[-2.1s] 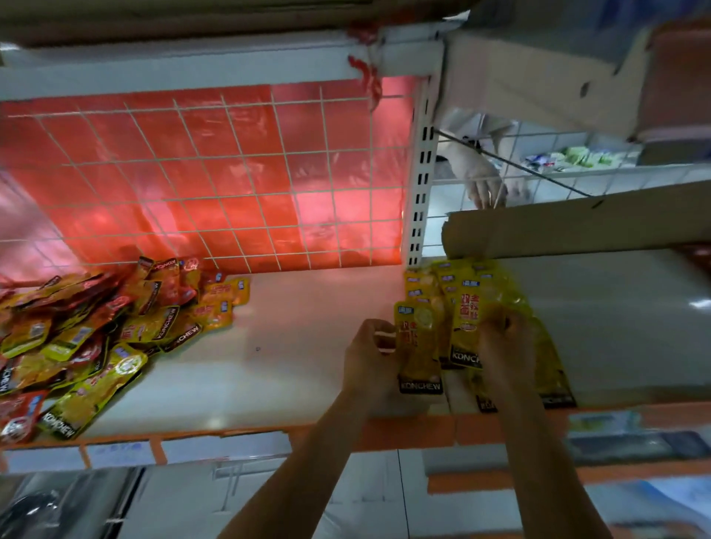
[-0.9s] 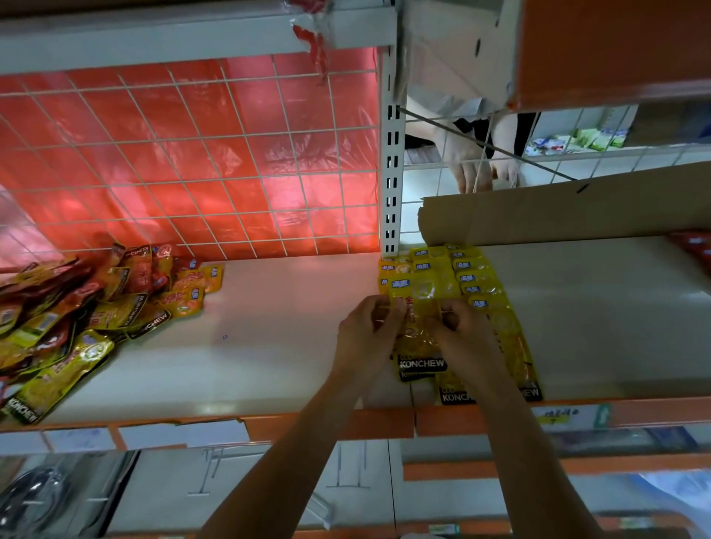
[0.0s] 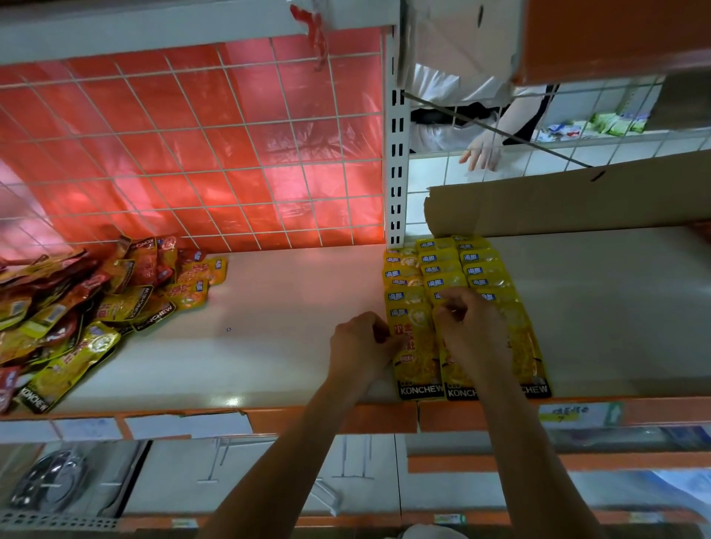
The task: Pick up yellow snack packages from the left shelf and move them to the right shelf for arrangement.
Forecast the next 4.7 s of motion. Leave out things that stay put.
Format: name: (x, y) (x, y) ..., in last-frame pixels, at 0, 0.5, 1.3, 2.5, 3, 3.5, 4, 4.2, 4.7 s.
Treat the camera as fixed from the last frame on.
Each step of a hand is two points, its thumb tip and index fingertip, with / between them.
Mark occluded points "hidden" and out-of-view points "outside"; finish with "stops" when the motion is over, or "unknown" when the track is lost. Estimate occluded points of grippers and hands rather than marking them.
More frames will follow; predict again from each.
yellow snack packet: (178, 298) (178, 298) (178, 298) (239, 285) (282, 270) (343, 272) (367, 263) (368, 263) (355, 239)
yellow snack packet: (124, 304) (124, 304) (124, 304) (262, 281) (325, 270) (378, 261) (401, 260) (393, 257) (376, 256)
left hand: (402, 333)/(387, 333) (326, 318)/(315, 306) (143, 334)/(135, 310) (252, 286)/(224, 268) (292, 275)/(287, 268) (340, 274)/(340, 259) (366, 265)/(365, 254) (368, 265)/(369, 258) (380, 246)/(378, 236)
right hand: (441, 303)/(440, 288) (344, 314)/(339, 297) (165, 302)/(166, 274) (273, 293)/(288, 271) (335, 242)/(343, 253) (395, 245)/(393, 250) (412, 246)/(423, 231) (403, 244)/(408, 233) (386, 247)/(386, 235)

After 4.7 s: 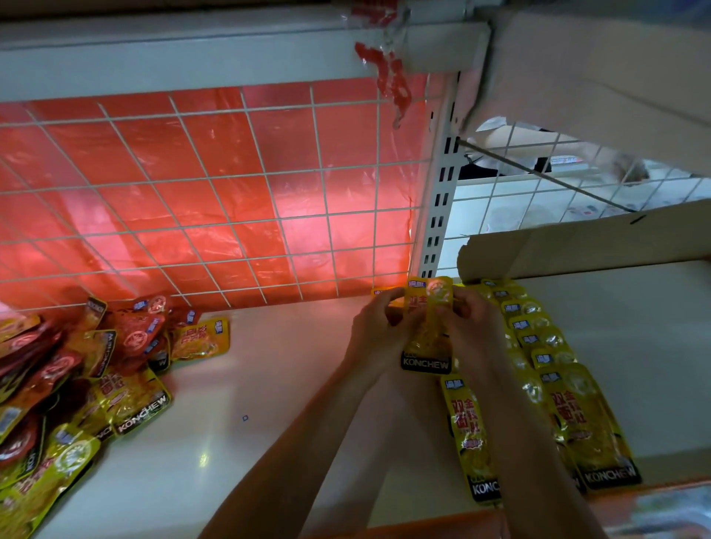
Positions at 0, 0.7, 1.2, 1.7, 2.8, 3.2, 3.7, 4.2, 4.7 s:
yellow snack packet: (428, 325) (400, 329) (393, 328) (394, 332) (394, 332) (394, 332) (394, 332) hidden hidden
yellow snack packet: (201, 339) (201, 339) (201, 339) (201, 339) (247, 355) (322, 337) (433, 335) (456, 336) (439, 340)
yellow snack packet: (133, 400) (133, 400) (133, 400) (133, 400) (215, 394) (261, 356) (371, 349) (401, 343) (397, 343)
left hand: (423, 306)/(418, 293) (392, 315)/(375, 300) (372, 309)/(357, 301) (241, 351)/(228, 332) (197, 378)/(191, 366) (261, 358)/(226, 336) (360, 342)/(367, 342) (387, 335)/(382, 334) (385, 328)/(369, 324)
right hand: (432, 308)/(428, 293) (439, 322)/(438, 295) (402, 313)/(402, 288) (260, 335)/(257, 306) (242, 364)/(246, 324) (318, 312)/(322, 304) (451, 305)/(446, 320) (474, 308)/(477, 322) (446, 307)/(449, 311)

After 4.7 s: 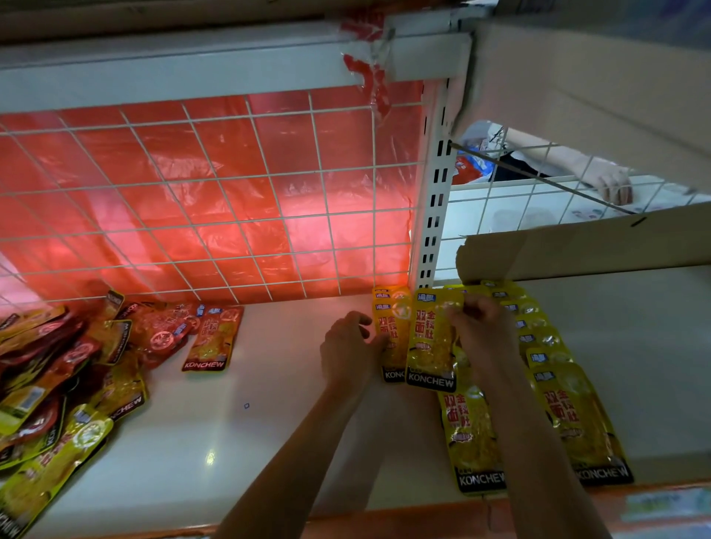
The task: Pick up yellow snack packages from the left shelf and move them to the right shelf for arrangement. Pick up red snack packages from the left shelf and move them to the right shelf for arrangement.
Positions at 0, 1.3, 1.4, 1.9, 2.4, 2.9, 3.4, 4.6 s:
yellow snack packet: (434, 337) (402, 357) stops
red snack packet: (213, 338) (213, 338) (213, 338) (213, 338) (208, 327) (209, 333) (242, 341) outside
red snack packet: (158, 333) (158, 333) (158, 333) (158, 333) (158, 333) (151, 329) (180, 368) outside
left hand: (382, 325)/(368, 321) (386, 333)/(369, 336) (377, 330)/(362, 332) (248, 346)/(234, 330) (138, 364)/(134, 349) (179, 345)/(169, 329) (217, 373)/(163, 343) (633, 501)/(683, 498)
right hand: (441, 304)/(444, 309) (421, 318)/(419, 301) (408, 316)/(406, 300) (275, 344)/(274, 323) (180, 347)/(208, 321) (192, 344)/(220, 316) (237, 358)/(247, 347) outside

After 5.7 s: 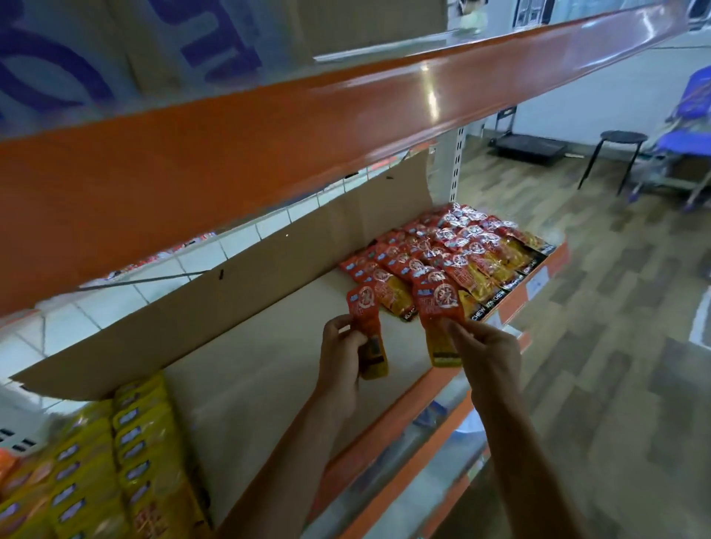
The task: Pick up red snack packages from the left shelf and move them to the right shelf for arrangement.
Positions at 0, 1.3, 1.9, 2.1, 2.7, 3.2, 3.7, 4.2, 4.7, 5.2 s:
red snack packet: (441, 317) (446, 264) (445, 260) (440, 264) (419, 287) (417, 307) (421, 309) (402, 281) hidden hidden
red snack packet: (368, 331) (472, 258) (478, 247) (516, 231) (516, 231) hidden hidden hidden hidden hidden
left hand: (368, 334)/(359, 318) (389, 295)/(382, 302) (384, 292)/(374, 299) (395, 274)/(391, 277) (403, 275)/(396, 274) (396, 305)/(384, 307) (400, 306)/(387, 314) (369, 317)/(359, 320) outside outside
right hand: (442, 319)/(446, 313) (444, 256)/(447, 274) (444, 255)/(446, 270) (438, 253)/(434, 268) (423, 270)/(420, 282) (425, 274)/(413, 275) (424, 275)/(413, 273) (392, 307)/(382, 307) (192, 534)/(180, 519) outside

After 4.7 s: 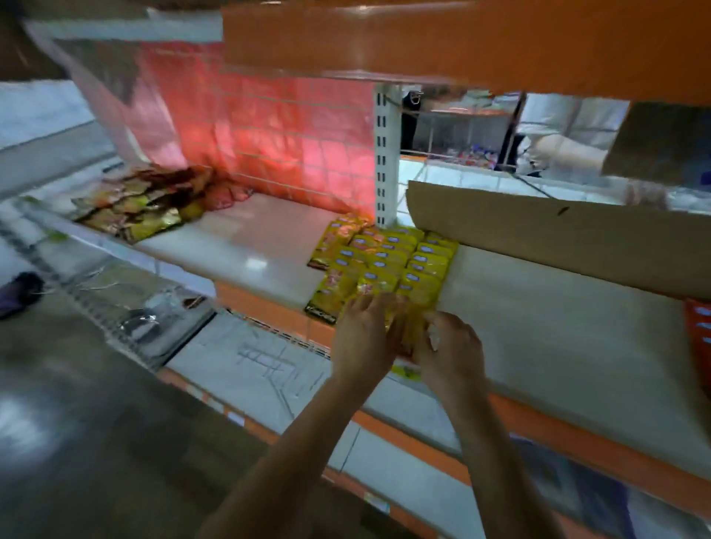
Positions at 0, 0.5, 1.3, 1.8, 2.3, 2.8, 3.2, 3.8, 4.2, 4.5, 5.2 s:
red snack packet: hidden hidden (148, 186) (157, 180) (146, 180) (193, 193) (290, 266) (478, 354) (613, 376) outside outside
red snack packet: hidden hidden (183, 179) (195, 181) (188, 195) (233, 218) (306, 282) (527, 410) (693, 440) outside outside
left hand: (400, 314)/(392, 305) (225, 283)/(213, 267) (145, 211)/(134, 200) (172, 197)/(163, 185) (158, 185)/(164, 180) (209, 217)/(230, 205) (318, 270)/(326, 269) (493, 364)/(502, 349) (624, 368)/(627, 368) (701, 381)/(692, 382) outside
right hand: (418, 328)/(416, 316) (231, 292)/(245, 281) (167, 216)/(174, 210) (200, 182)/(215, 178) (194, 209)/(209, 196) (232, 242)/(246, 225) (305, 276)/(330, 299) (516, 420)/(524, 413) (679, 452)/(673, 443) outside outside

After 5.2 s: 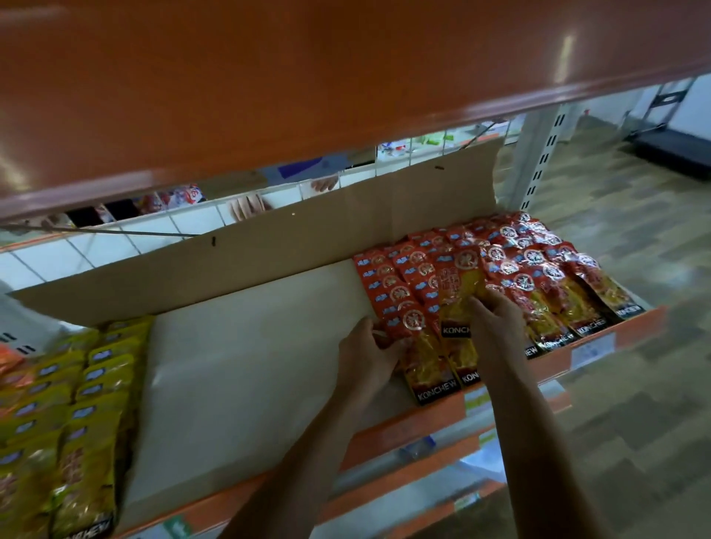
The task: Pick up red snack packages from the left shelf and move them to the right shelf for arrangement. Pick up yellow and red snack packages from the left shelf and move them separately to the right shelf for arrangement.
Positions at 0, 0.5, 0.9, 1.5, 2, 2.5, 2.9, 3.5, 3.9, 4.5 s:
red snack packet: (459, 291) (427, 292) (367, 291) (344, 278) (347, 280) (323, 294) hidden hidden hidden hidden
left hand: (410, 335)/(387, 327) (395, 313)/(377, 319) (371, 299)/(334, 270) (348, 289)/(339, 279) (338, 287)/(322, 269) (228, 363)/(219, 343) outside outside outside outside
right hand: (467, 300)/(458, 310) (438, 297)/(438, 310) (388, 296)/(381, 292) (398, 291)/(390, 280) (389, 295)/(380, 285) (248, 362)/(240, 342) outside outside outside outside

